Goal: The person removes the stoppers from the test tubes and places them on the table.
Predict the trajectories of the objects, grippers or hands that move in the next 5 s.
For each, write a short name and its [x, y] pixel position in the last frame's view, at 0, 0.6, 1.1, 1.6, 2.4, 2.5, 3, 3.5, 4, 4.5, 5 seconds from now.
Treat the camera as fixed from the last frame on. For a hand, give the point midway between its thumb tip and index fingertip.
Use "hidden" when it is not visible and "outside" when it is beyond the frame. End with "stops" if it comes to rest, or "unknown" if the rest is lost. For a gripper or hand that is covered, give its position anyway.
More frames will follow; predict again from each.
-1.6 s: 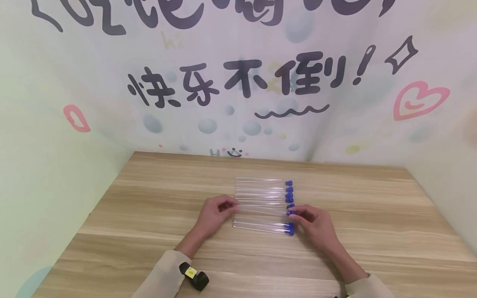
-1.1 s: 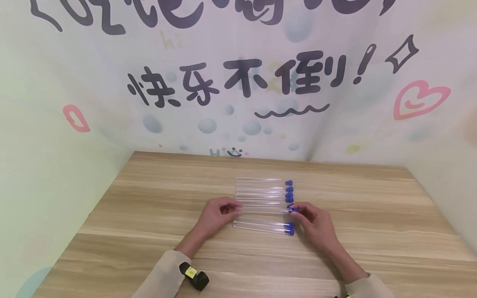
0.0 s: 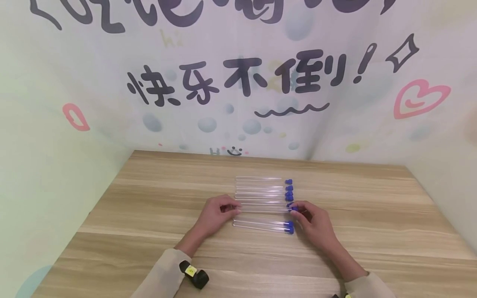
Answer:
left hand: [240, 209] [238, 208] [239, 208] [239, 208] [240, 207] [239, 207] [237, 204] [237, 214] stops
right hand: [290, 210] [291, 210] [292, 211] [292, 211] [293, 208] [293, 208] [294, 210] [292, 220] stops

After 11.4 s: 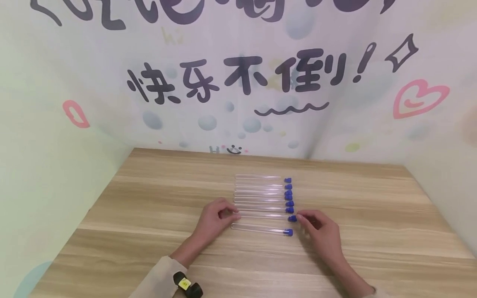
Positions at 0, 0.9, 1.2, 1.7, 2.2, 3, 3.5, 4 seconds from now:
left hand: [239, 215] [239, 227] [240, 225] [240, 232] [240, 233] [238, 224] stops
right hand: [297, 215] [288, 234] [289, 231] [292, 228] [293, 229] [290, 232] [289, 231] [293, 227]

